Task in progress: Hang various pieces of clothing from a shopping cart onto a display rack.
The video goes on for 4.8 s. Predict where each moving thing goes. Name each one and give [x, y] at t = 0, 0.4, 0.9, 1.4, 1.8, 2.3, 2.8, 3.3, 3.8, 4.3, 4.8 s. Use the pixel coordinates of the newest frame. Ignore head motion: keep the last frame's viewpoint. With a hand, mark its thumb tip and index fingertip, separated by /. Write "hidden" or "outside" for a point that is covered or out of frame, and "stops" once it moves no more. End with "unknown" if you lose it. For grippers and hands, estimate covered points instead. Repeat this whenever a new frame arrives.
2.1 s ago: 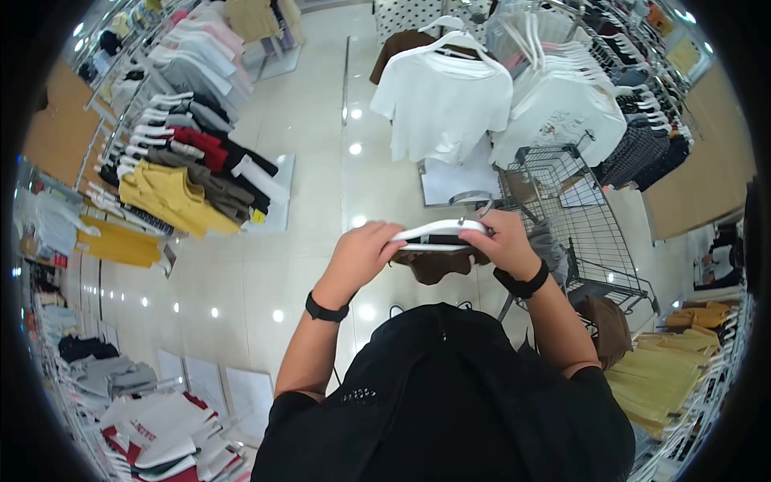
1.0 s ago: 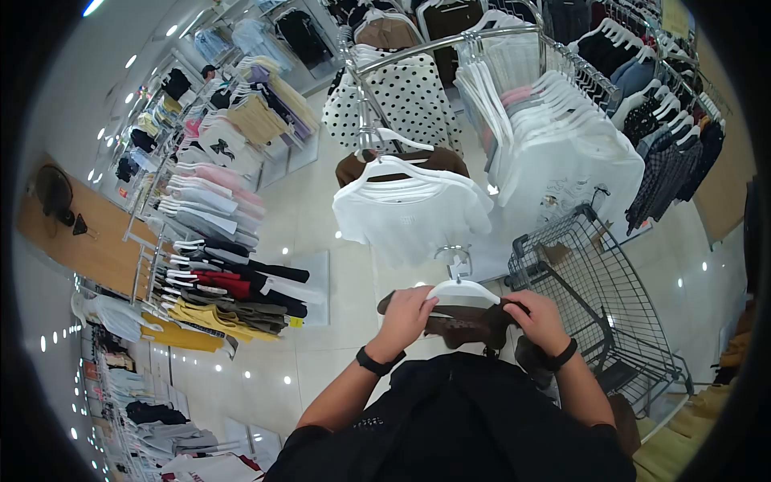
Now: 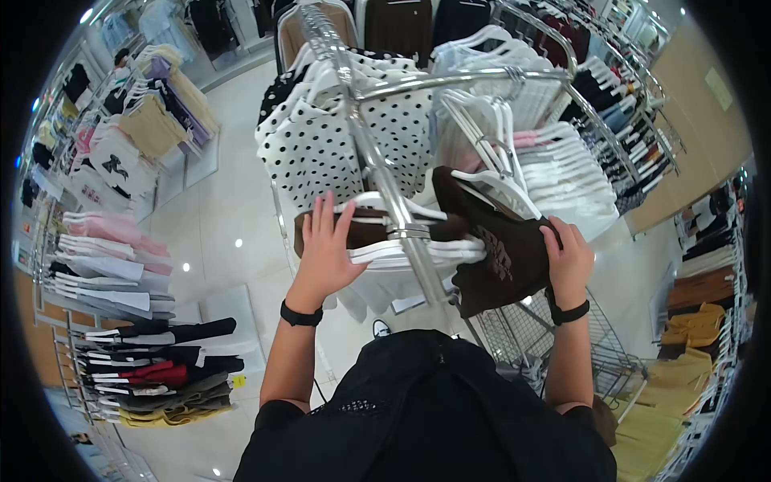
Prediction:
brown T-shirt on white hanger: [496, 243] [436, 193] [448, 222] [380, 228] [387, 165] stops
white hanger: [506, 139] [506, 139] [506, 139] [506, 139] [506, 139] [500, 134] [503, 141] [581, 211] [631, 304] [523, 355] [542, 416]
bunch of white T-shirts on hangers: [404, 265] [409, 260] [420, 268] [397, 272] [386, 270] stops
left hand: [364, 256]/[352, 200] [345, 260]/[355, 225] [358, 273]/[369, 238] [351, 286]/[347, 251] [310, 273]/[306, 259] [326, 345]/[328, 348] [323, 356]/[322, 359] [375, 357]/[371, 355] [391, 406]/[387, 404] [379, 420]/[379, 417] [369, 432]/[367, 430]
right hand: [546, 227]/[554, 218] [465, 177]/[474, 169] [493, 194]/[504, 190] [433, 205]/[426, 194] [451, 188]/[447, 175] [505, 181]/[514, 169] [519, 184]/[522, 189] [605, 258]/[602, 267] [617, 309]/[603, 315] [541, 378]/[529, 387] [554, 433]/[547, 430]

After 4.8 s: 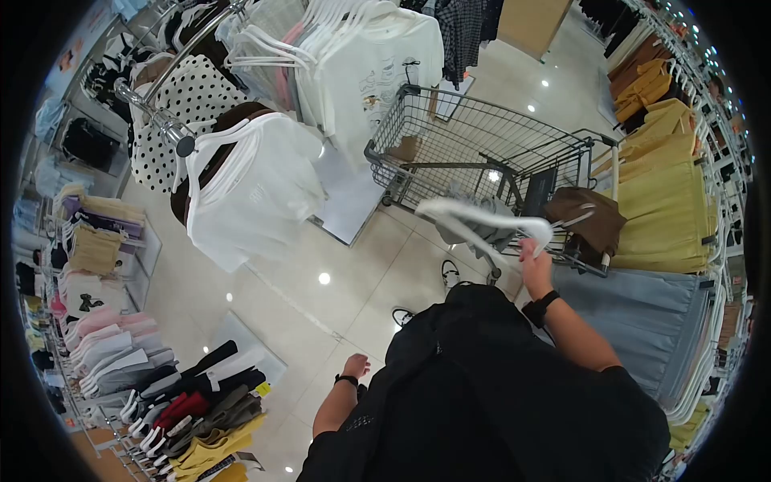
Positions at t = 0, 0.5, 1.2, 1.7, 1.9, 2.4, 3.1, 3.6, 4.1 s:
white hanger: [496, 229] [563, 182] [575, 147] [506, 157] [464, 194] [446, 224] [416, 191] [324, 218] [307, 281]
grey T-shirt: [464, 221] [464, 221] [487, 214] [476, 253] [448, 277] [361, 303] [346, 295] [357, 294] [362, 283]
left hand: [369, 357]/[369, 357] [449, 256]/[448, 256] [526, 188]/[523, 187] [533, 187]/[519, 194] [506, 215]/[486, 222] [347, 353]/[342, 332] [257, 404]/[256, 392] [257, 396]/[264, 391] [379, 343]/[344, 344]
right hand: [527, 240]/[519, 243] [555, 187]/[551, 187] [563, 157]/[559, 154] [519, 196]/[497, 183] [496, 234]/[471, 218] [482, 294]/[445, 274] [424, 248]/[414, 241] [358, 318]/[352, 302] [342, 340]/[339, 330]

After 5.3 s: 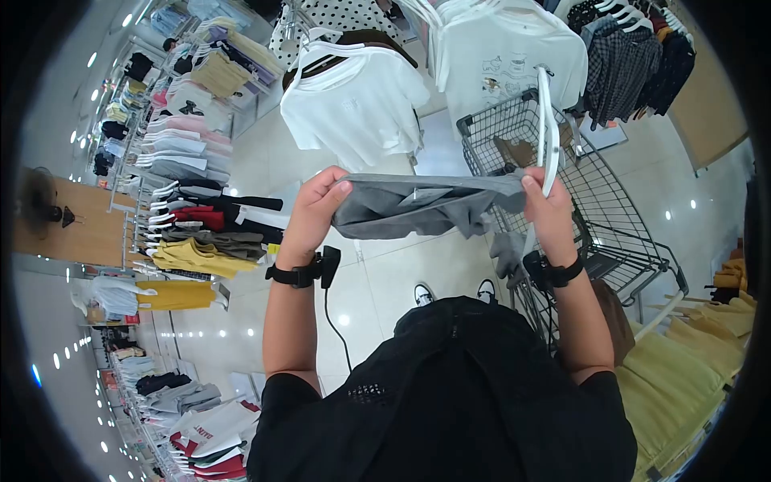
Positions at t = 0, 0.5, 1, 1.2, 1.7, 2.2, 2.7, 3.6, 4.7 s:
brown T-shirt on white hanger: [355, 39] [355, 39] [355, 39] [355, 39] [355, 39] [355, 39] [355, 39] [355, 39] [368, 103]
white hanger: [548, 145] [531, 138] [385, 186] [402, 221] [334, 239] [330, 206] [411, 95] outside [347, 44]
grey T-shirt: [428, 205] [390, 218] [345, 242] [341, 242] [312, 258] [323, 239] [391, 125] [344, 7] [327, 58]
left hand: [348, 179]/[352, 185] [371, 176]/[385, 174] [256, 211]/[268, 210] [270, 232]/[270, 237] [289, 245]/[289, 247] [286, 219]/[285, 218] [320, 151]/[316, 137] [305, 76]/[301, 55] [289, 90]/[293, 79]
right hand: [528, 175]/[526, 170] [591, 154]/[550, 157] [431, 154]/[426, 179] [396, 208]/[406, 212] [308, 229]/[321, 232] [338, 214]/[345, 208] [451, 89]/[457, 87] outside [344, 28]/[353, 24]

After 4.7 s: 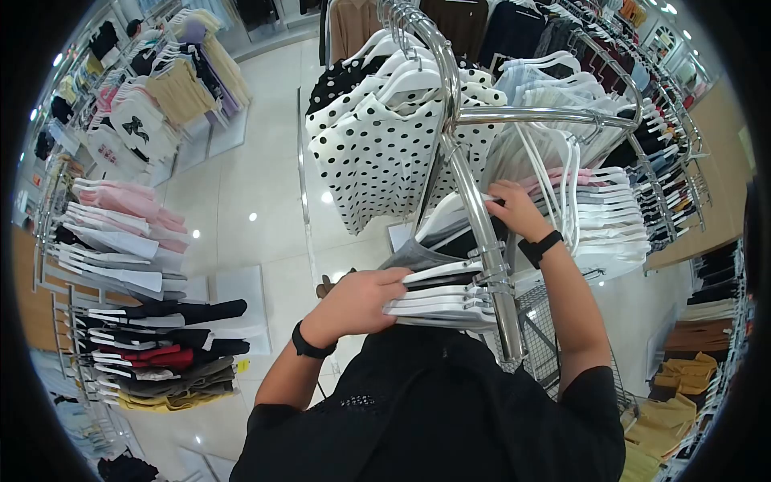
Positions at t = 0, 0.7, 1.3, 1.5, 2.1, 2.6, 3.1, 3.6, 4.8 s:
brown T-shirt on white hanger: [428, 271] [430, 288] [440, 276] [438, 269] [435, 244] stops
white hanger: [458, 212] [508, 160] [452, 235] [448, 234] [439, 225] stops
grey T-shirt: [440, 245] [481, 209] [422, 256] [413, 251] [401, 258] stops
white hanger: [569, 181] [569, 181] [569, 181] [569, 181] [569, 181] [569, 181] [565, 166] [562, 170] [593, 355]
bunch of white T-shirts on hangers: [440, 307] [448, 328] [453, 308] [454, 305] [444, 289] [435, 296] stops
left hand: [390, 311]/[399, 293] [398, 334]/[410, 314] [425, 326]/[419, 281] [429, 321]/[418, 271] [427, 309]/[413, 269] [408, 312]/[408, 279] [367, 329]/[357, 307] [357, 355]/[355, 356] [402, 407]/[400, 404]
right hand: [482, 203]/[492, 200] [537, 163]/[546, 158] [490, 233]/[497, 223] [491, 239]/[494, 229] [498, 292]/[500, 259] [493, 298]/[492, 276] [551, 207]/[568, 191] [577, 205]/[583, 205] [588, 366]/[583, 370]

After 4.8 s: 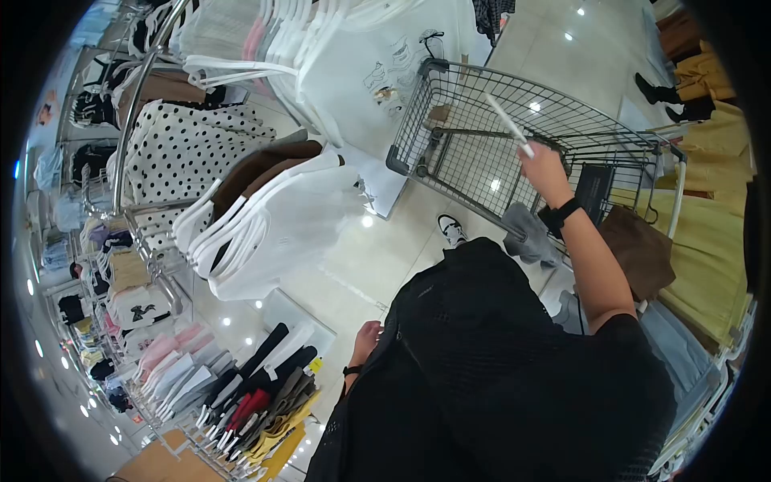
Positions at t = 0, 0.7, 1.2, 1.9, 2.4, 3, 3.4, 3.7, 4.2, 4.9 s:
white hanger: [512, 129] [524, 238] [471, 278] [514, 290] [527, 256] [540, 257] [448, 352] outside [547, 375] [430, 411]
grey T-shirt: [526, 235] [517, 268] [428, 335] [534, 349] [519, 342] [468, 399] [422, 429] outside [407, 432] [452, 443]
left hand: [377, 322]/[380, 319] [410, 343]/[413, 341] [422, 334]/[423, 310] [498, 335]/[500, 317] [461, 357]/[449, 349] [379, 417]/[383, 412] [369, 422]/[373, 418] [445, 402]/[451, 395] [358, 422]/[356, 400] [492, 407]/[481, 399]
right hand: [519, 147]/[522, 155] [535, 245]/[538, 234] [510, 298]/[510, 294] [536, 305]/[520, 290] [532, 278]/[528, 265] [525, 268]/[529, 256] [460, 355]/[452, 338] outside [570, 371]/[569, 372] [477, 400]/[470, 391]

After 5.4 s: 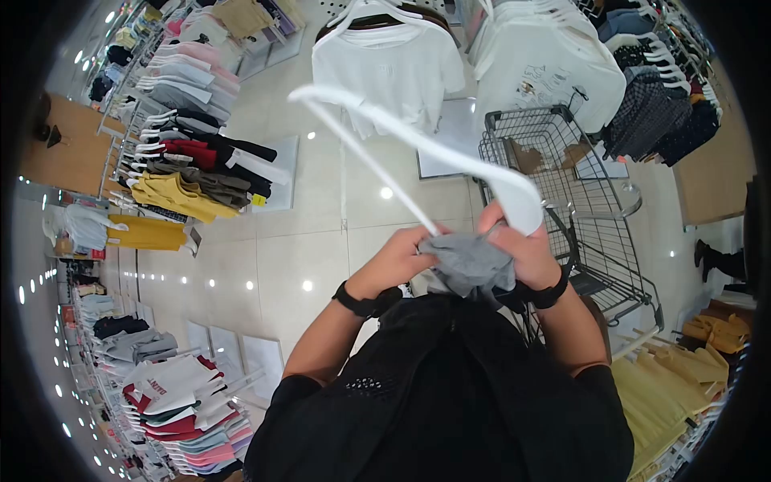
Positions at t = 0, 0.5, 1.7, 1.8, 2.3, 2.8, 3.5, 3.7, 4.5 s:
white hanger: [446, 163] [649, 162] [341, 143] [330, 194] [365, 225] [384, 206] [459, 256] [457, 258] [391, 228]
grey T-shirt: [467, 263] [555, 241] [304, 252] [288, 258] [318, 254] [345, 232] [451, 273] [443, 265] [387, 257]
left hand: [436, 251]/[436, 214] [463, 277]/[460, 281] [286, 218]/[320, 190] [252, 221]/[275, 183] [265, 221]/[262, 209] [323, 225]/[320, 219] [405, 227]/[396, 235] [423, 236]/[409, 242] [368, 236]/[363, 220]
right hand: [489, 233]/[481, 217] [633, 205]/[634, 195] [458, 173]/[410, 200] [432, 188]/[401, 205] [397, 215]/[405, 216] [416, 194]/[415, 216] [482, 257]/[481, 266] [478, 260]/[477, 269] [395, 220]/[408, 218]

